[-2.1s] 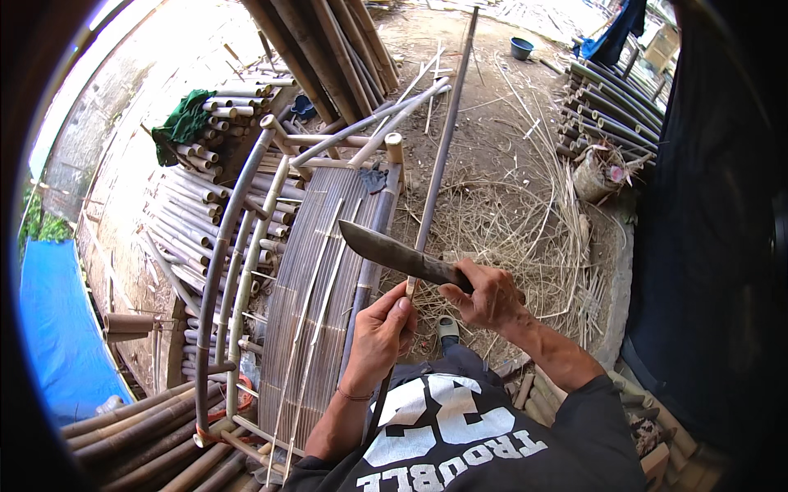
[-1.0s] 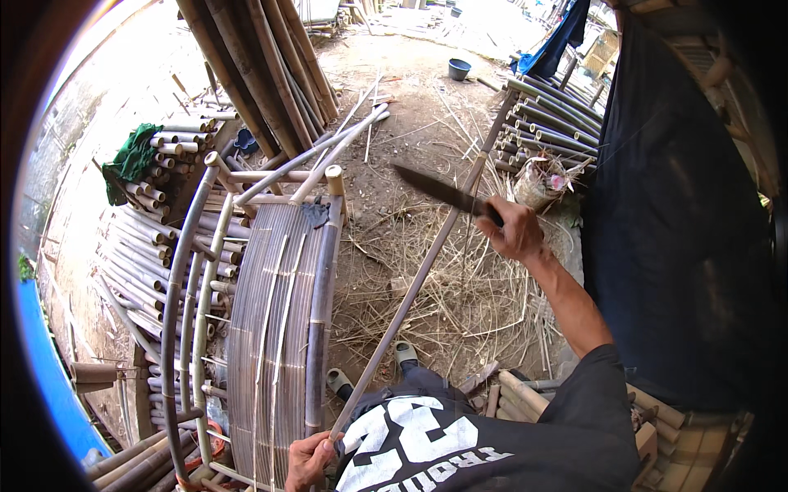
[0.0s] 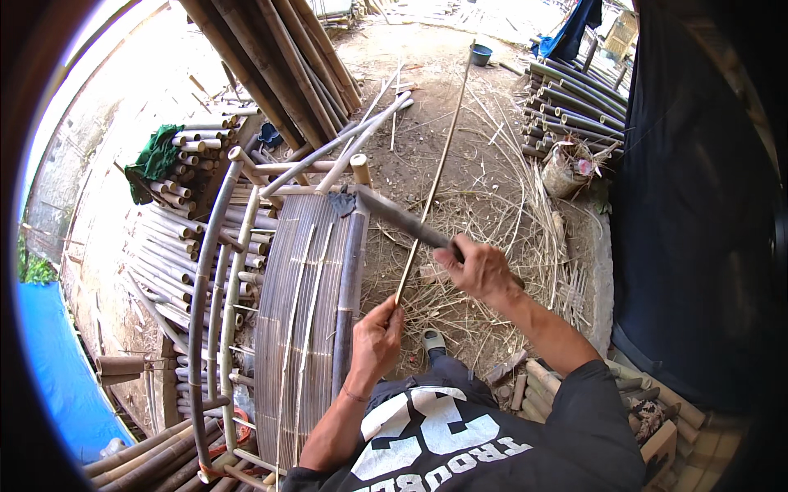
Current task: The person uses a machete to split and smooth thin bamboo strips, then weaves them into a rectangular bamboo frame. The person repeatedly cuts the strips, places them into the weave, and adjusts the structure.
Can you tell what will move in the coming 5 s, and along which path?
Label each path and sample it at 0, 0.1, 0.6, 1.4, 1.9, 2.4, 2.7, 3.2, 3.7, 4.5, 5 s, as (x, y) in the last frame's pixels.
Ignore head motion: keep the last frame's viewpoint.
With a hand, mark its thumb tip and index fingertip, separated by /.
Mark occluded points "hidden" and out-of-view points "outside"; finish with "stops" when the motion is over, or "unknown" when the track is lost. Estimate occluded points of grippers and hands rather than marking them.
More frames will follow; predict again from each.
machete with wooden handle: (426, 234) (425, 242) (492, 180) (414, 260) (453, 219) (488, 182) (477, 178) (474, 216) (456, 260) (465, 263) (469, 256)
dark-skinned bamboo strip: (426, 215) (427, 220) (449, 258) (410, 235) (429, 264) (428, 286) (424, 258) (460, 245) (467, 241) (449, 255) (470, 269)
left hand: (400, 309)/(399, 295) (400, 319)/(399, 304) (377, 400)/(380, 386) (400, 307)/(406, 292) (402, 353)/(404, 332) (388, 396)/(391, 383) (406, 344)/(408, 325) (447, 320)/(445, 300) (449, 331)/(449, 313) (436, 317)/(449, 303) (455, 320)/(469, 303)
right hand: (434, 263)/(459, 266) (437, 266)/(462, 269) (499, 199)/(512, 209) (425, 277)/(447, 265) (458, 241)/(479, 234) (510, 186)/(525, 197) (502, 202)/(509, 216) (487, 249)/(494, 251) (483, 260)/(489, 251) (485, 276)/(496, 262) (491, 257)/(503, 246)

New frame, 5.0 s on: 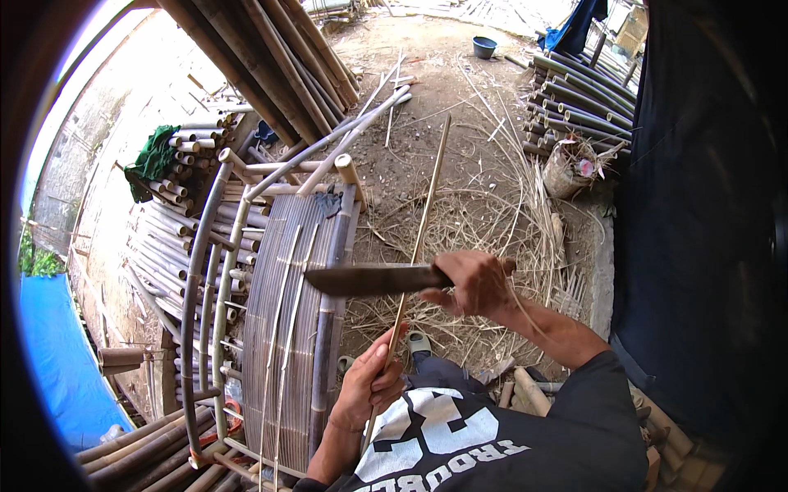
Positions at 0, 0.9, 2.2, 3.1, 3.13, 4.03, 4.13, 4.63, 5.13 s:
machete with wooden handle: (406, 278) (404, 272) (409, 302) (481, 214) (480, 221) (311, 247) (303, 243) (293, 258) (293, 258)
dark-skinned bamboo strip: (405, 293) (391, 282) (375, 301) (363, 321) (312, 327) (264, 312) (266, 307) (259, 312) (301, 388)
left hand: (381, 347)/(404, 327) (375, 332)/(393, 323) (373, 331)/(387, 341) (334, 369)/(342, 372) (314, 367)/(323, 367) (271, 361)/(283, 365) (269, 348)/(280, 353) (261, 346)/(271, 352) (299, 378)/(310, 379)
right hand: (428, 282)/(450, 266) (424, 286)/(443, 268) (414, 312)/(439, 296) (467, 212)/(469, 234) (474, 211)/(474, 237) (322, 265)/(320, 242) (311, 259)/(310, 237) (264, 300)/(269, 308) (305, 361)/(280, 337)

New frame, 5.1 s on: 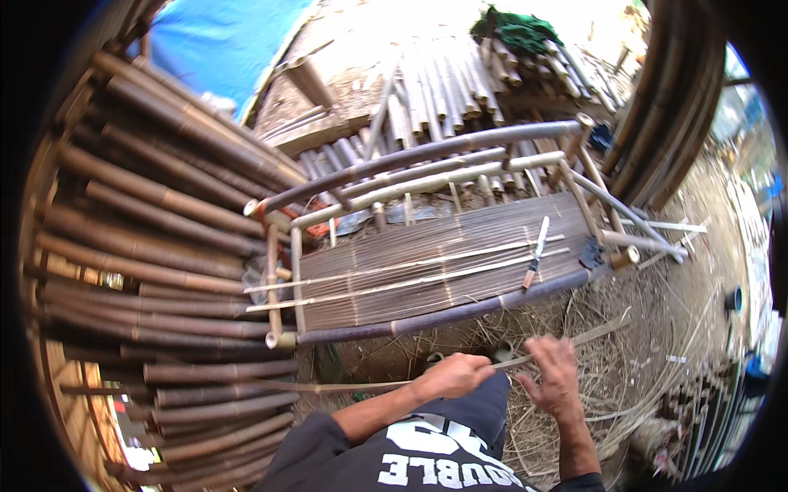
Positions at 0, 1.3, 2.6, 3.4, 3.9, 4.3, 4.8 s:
dark-skinned bamboo strip: (474, 370) (436, 322) (389, 254) (372, 308) (427, 306) (460, 269) (469, 237)
left hand: (491, 370)/(486, 374) (455, 337)/(463, 333) (438, 381)/(449, 374) (374, 309)/(378, 304) (355, 282)/(356, 277) (408, 267)/(406, 267) (451, 237)/(436, 236)
right hand: (518, 376)/(533, 340) (542, 406)/(536, 401) (395, 213)/(394, 211) (413, 309)/(425, 304) (530, 328)/(522, 331) (587, 251)/(580, 251) (599, 220)/(587, 213)

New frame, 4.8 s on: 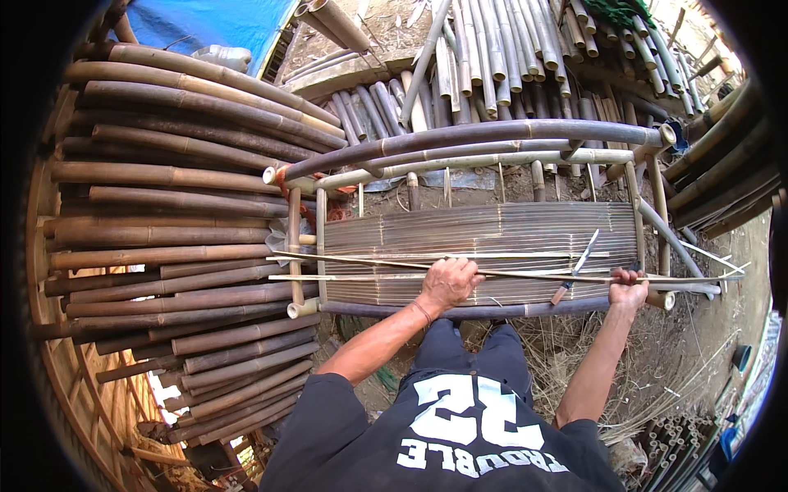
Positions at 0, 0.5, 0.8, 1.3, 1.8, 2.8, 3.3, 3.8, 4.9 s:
machete with wooden handle: (577, 266) (577, 266) (577, 266) (577, 266) (577, 266) (577, 266) (577, 266) (581, 270) (613, 213)
dark-skinned bamboo strip: (505, 273) (532, 312) (487, 239) (448, 222) (444, 218) (515, 201) (521, 204) (501, 208) (505, 209)
left hand: (483, 279)/(467, 274) (432, 339)/(400, 357) (436, 240)/(419, 235) (399, 225)/(392, 220) (393, 225)/(388, 219) (457, 204)/(439, 215) (467, 208)/(452, 216) (478, 213)/(475, 208) (478, 229)/(470, 207)
right hand: (648, 281)/(639, 272) (650, 249)/(624, 263) (644, 234)/(631, 224) (524, 214)/(519, 210) (524, 200)/(517, 198) (557, 194)/(566, 197) (565, 198)/(576, 198) (562, 285)/(578, 288) (605, 231)/(615, 234)

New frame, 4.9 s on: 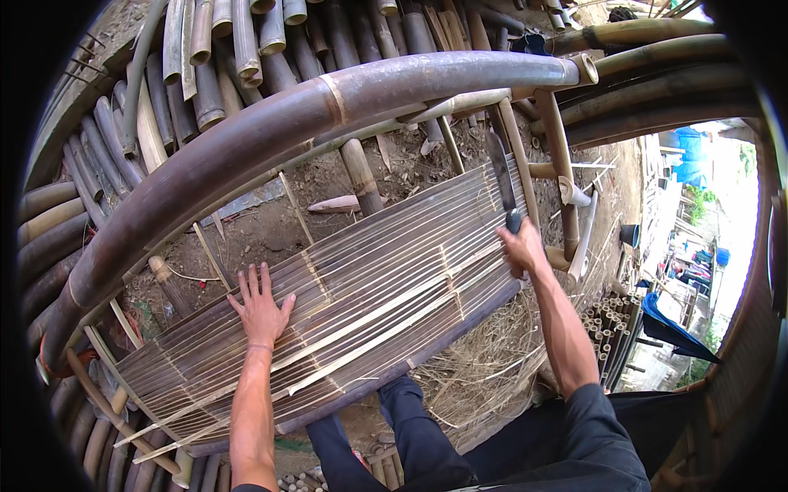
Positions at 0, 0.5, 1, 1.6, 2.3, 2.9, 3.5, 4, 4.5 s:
machete with wooden handle: (507, 197) (501, 183) (488, 210) (469, 406) outside outside outside outside outside
pale split bamboo strip: (363, 349) (363, 349) (363, 349) (363, 349) outside outside outside outside outside
left hand: (290, 297)/(261, 266) (286, 297)/(261, 265) (185, 334)/(157, 329) (272, 404)/(263, 394) outside unknown
right hand: (500, 228)/(514, 227) (506, 193)/(501, 180) (501, 239)/(499, 207) (468, 424)/(476, 406) (449, 481)/(432, 471) outside outside outside outside

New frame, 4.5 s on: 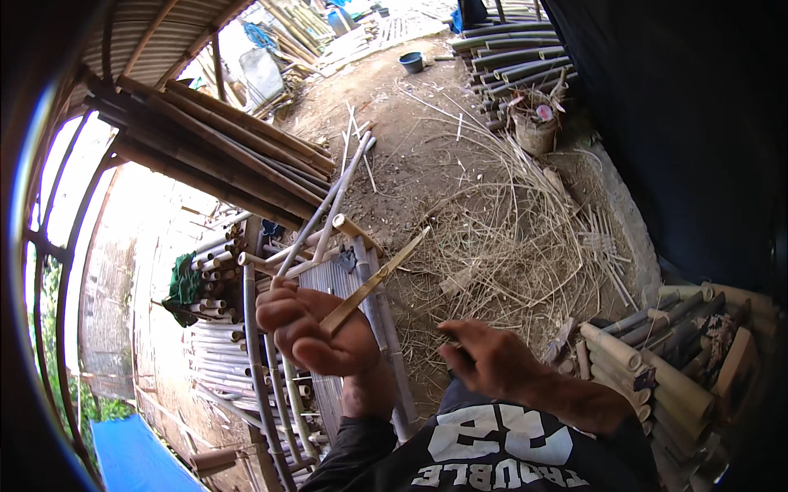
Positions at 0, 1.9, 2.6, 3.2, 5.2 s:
machete with wooden handle: (453, 342) (490, 304) (416, 241) (397, 236) (441, 273)
pale split bamboo strip: (363, 292) (311, 257) (390, 285) (400, 275) (422, 269)
left hand: (287, 348)/(318, 339) (138, 176)/(181, 163) (359, 197)/(374, 205) (365, 193)/(380, 203) (388, 227)/(401, 231)
right hand: (444, 351)/(447, 330) (490, 319)/(498, 324) (434, 253)/(437, 248) (425, 250)/(431, 249) (448, 278)/(453, 281)

